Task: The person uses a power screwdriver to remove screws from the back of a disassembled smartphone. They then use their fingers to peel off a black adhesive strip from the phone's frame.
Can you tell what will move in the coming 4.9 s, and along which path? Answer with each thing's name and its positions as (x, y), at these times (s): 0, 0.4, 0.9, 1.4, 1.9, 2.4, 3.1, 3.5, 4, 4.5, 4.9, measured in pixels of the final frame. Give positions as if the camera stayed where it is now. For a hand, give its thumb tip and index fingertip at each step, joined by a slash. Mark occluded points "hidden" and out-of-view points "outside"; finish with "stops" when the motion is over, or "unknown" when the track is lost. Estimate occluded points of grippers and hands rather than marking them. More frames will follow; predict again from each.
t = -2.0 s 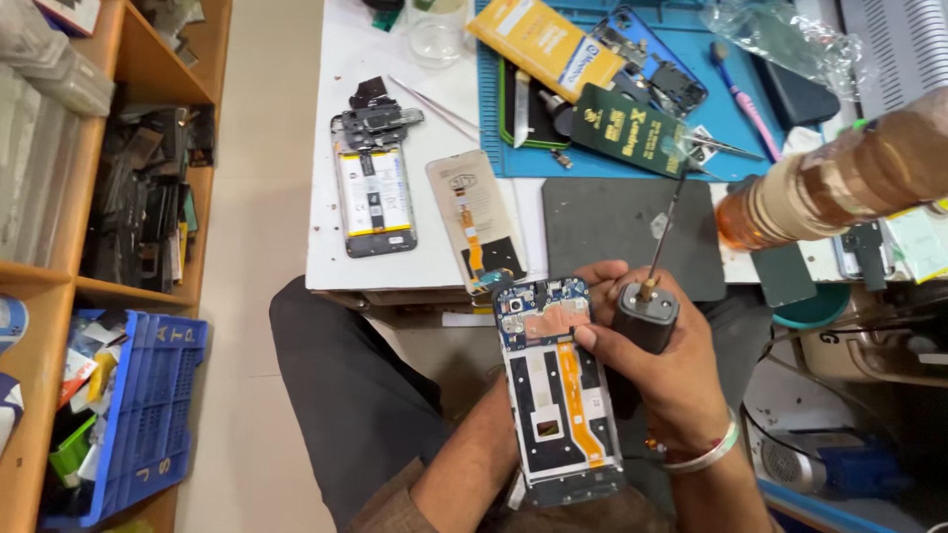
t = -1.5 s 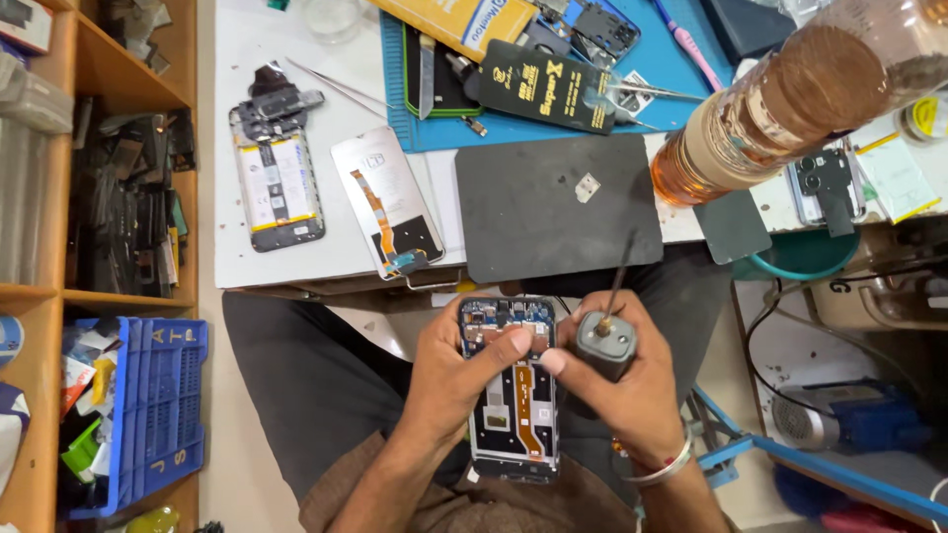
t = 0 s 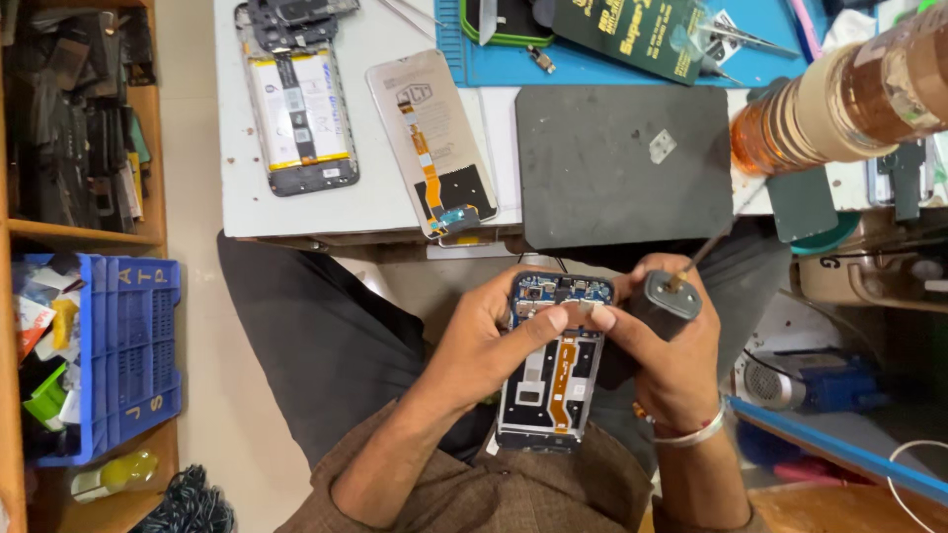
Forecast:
disassembled smartphone frame: (551, 363) (548, 365) (557, 355) (592, 374) (586, 298) (541, 231) (543, 248) (544, 250) (543, 252) (545, 254) (553, 257)
black power screwdriver: (662, 309) (649, 314) (655, 296) (633, 339) (660, 280) (659, 389) (560, 379) (556, 381) (564, 378) (544, 390) (545, 388)
left hand: (561, 313)/(569, 291) (564, 310)/(564, 297) (542, 293)/(565, 290) (527, 293)/(550, 179) (510, 238)/(514, 240) (475, 225)/(492, 214) (475, 256)/(496, 264) (475, 259)/(497, 267) (476, 263)/(494, 271) (479, 264)/(499, 266) (485, 268)/(508, 264)
right hand: (602, 318)/(637, 279) (588, 320)/(625, 282) (600, 303)/(636, 269) (610, 345)/(599, 299) (672, 289)/(622, 272) (714, 358)/(652, 312) (554, 368)/(547, 325) (554, 371)/(539, 333) (558, 364)/(545, 329) (536, 382)/(528, 344) (539, 382)/(529, 341)

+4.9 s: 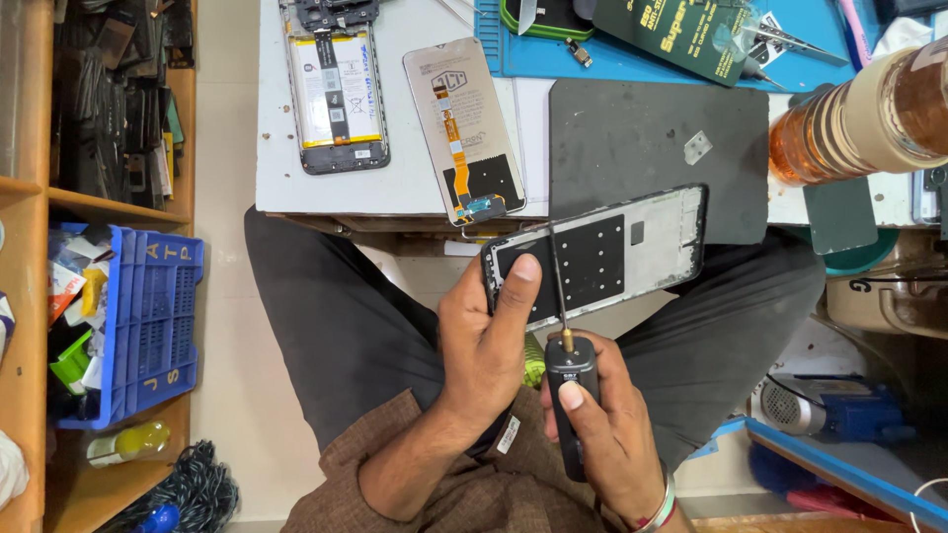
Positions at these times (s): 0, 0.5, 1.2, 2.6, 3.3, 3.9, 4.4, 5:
disassembled smartphone frame: (595, 258) (595, 259) (594, 266) (596, 278) (601, 293) stops
left hand: (525, 265)/(547, 263) (523, 263)/(547, 265) (511, 264)/(549, 239) (584, 292)/(558, 248) (556, 295)/(564, 259) (570, 287)/(561, 262) stops
right hand: (568, 385)/(558, 344) (559, 386)/(553, 348) (546, 389)/(546, 347) (548, 399)/(552, 353) (564, 392)/(566, 349) stops

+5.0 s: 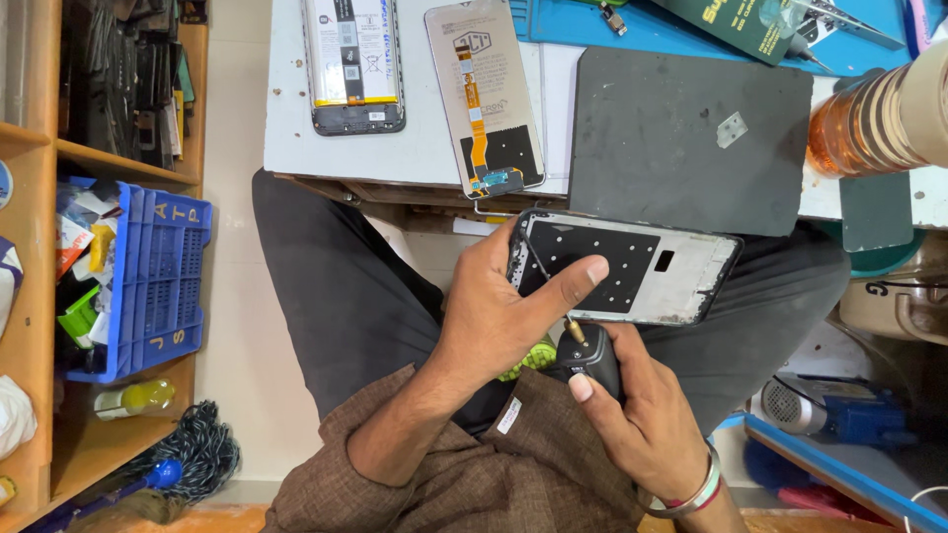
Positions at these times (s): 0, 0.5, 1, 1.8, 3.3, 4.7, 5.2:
disassembled smartphone frame: (625, 269) (622, 270) (617, 238) (516, 99) (506, 106) (603, 124) (609, 125)
left hand: (598, 267)/(582, 247) (595, 264)/(583, 244) (499, 204)/(559, 200) (516, 209)/(489, 169) (509, 214)/(484, 177) (547, 198)/(529, 162) (547, 197)/(535, 146)

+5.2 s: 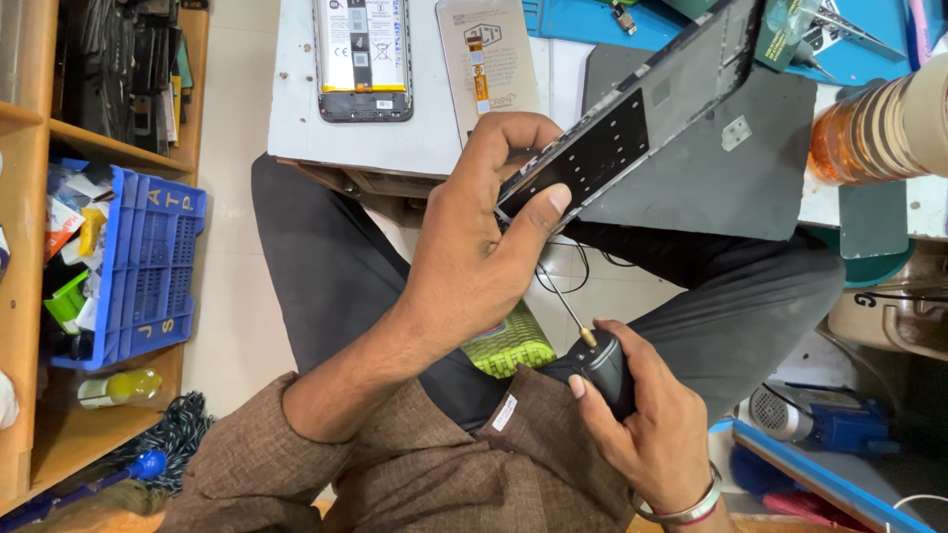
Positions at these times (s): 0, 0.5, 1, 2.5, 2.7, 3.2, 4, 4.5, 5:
disassembled smartphone frame: (630, 121) (622, 119) (624, 124) (607, 131) (614, 129) (615, 151) (609, 151) (604, 151) (589, 132)
black power screwdriver: (603, 372) (609, 366) (604, 368) (678, 327) (693, 329) (742, 305) (719, 323) (702, 333) (693, 362)
left hand: (563, 193)/(553, 140) (555, 193)/(547, 142) (555, 196)/(548, 147) (551, 193)/(536, 148) (552, 197)/(539, 151) (551, 214)/(536, 169) (551, 207)/(538, 166) (546, 205)/(533, 165) (526, 191)/(510, 149)
right hand: (577, 377)/(606, 323) (580, 370)/(614, 318) (575, 374)/(608, 320) (641, 326)/(688, 275) (658, 325)/(702, 277) (706, 300)/(751, 262) (686, 322)/(727, 279) (671, 331)/(708, 285) (667, 346)/(681, 301)

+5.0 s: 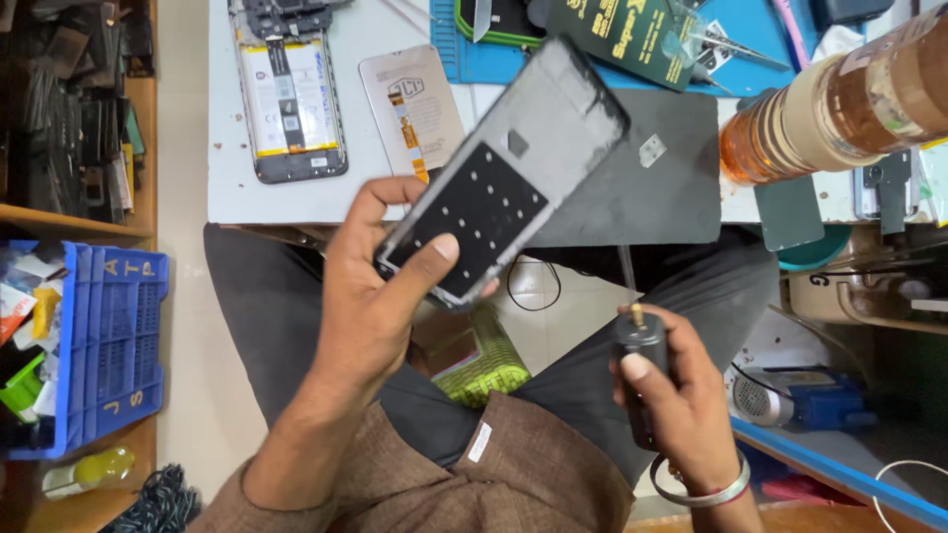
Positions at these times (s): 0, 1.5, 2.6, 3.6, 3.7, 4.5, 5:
disassembled smartphone frame: (502, 178) (524, 290) (339, 181) (330, 212) (332, 212) (333, 219) (314, 217)
black power screwdriver: (643, 370) (649, 338) (543, 414) (552, 412) (548, 413) (531, 433) (523, 433)
left hand: (451, 239)/(434, 200) (379, 271)/(448, 193) (196, 170)/(334, 84) (178, 250)/(354, 128) (178, 249)/(357, 130) (178, 260)/(363, 126) (172, 299)/(269, 96)
right hand: (617, 358)/(626, 313) (621, 335)/(632, 287) (533, 425)/(532, 370) (534, 424)/(542, 366) (532, 427)/(537, 371) (515, 449)/(514, 391) (510, 450)/(505, 394)

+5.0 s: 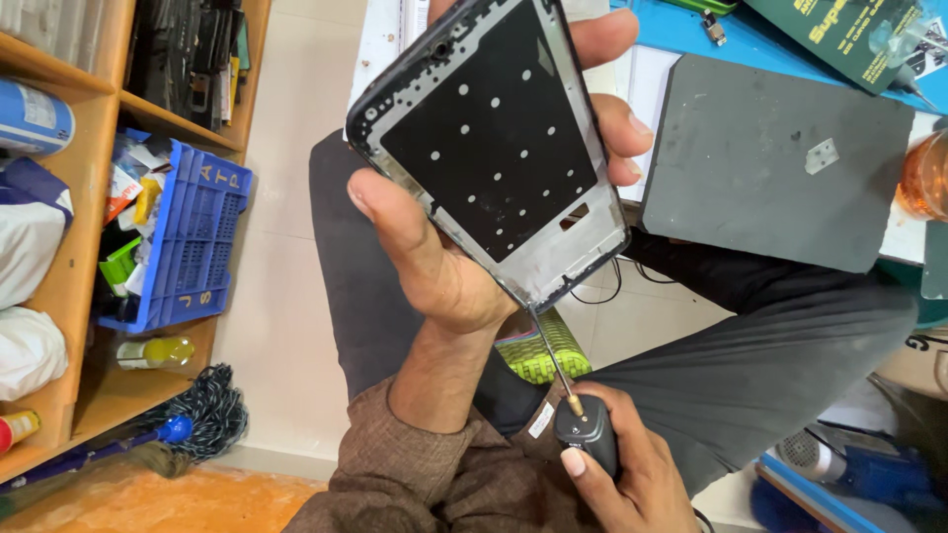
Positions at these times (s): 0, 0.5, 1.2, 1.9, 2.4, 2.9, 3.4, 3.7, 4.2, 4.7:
disassembled smartphone frame: (496, 151) (516, 150) (525, 159) (519, 165) (526, 171) (544, 186) (555, 190) (557, 192) stops
black power screwdriver: (588, 437) (582, 431) (567, 411) (569, 414) (558, 400) (556, 395) (555, 393) (556, 391) (559, 393) (552, 388)
left hand: (349, 199)/(481, 10) (365, 192)/(475, 21) (371, 184)/(476, 34) (376, 189)/(475, 35) (388, 197)/(485, 41) (416, 203)/(522, 62) (429, 217)/(542, 64) (433, 220)/(551, 67) (435, 221)/(553, 68) (444, 231)/(561, 73)
right hand: (572, 451)/(576, 392) (565, 445)/(571, 384) (547, 426)/(559, 364) (547, 431)/(562, 366) (535, 417)/(550, 350) (533, 412)/(546, 347) (531, 414)/(546, 343) stops

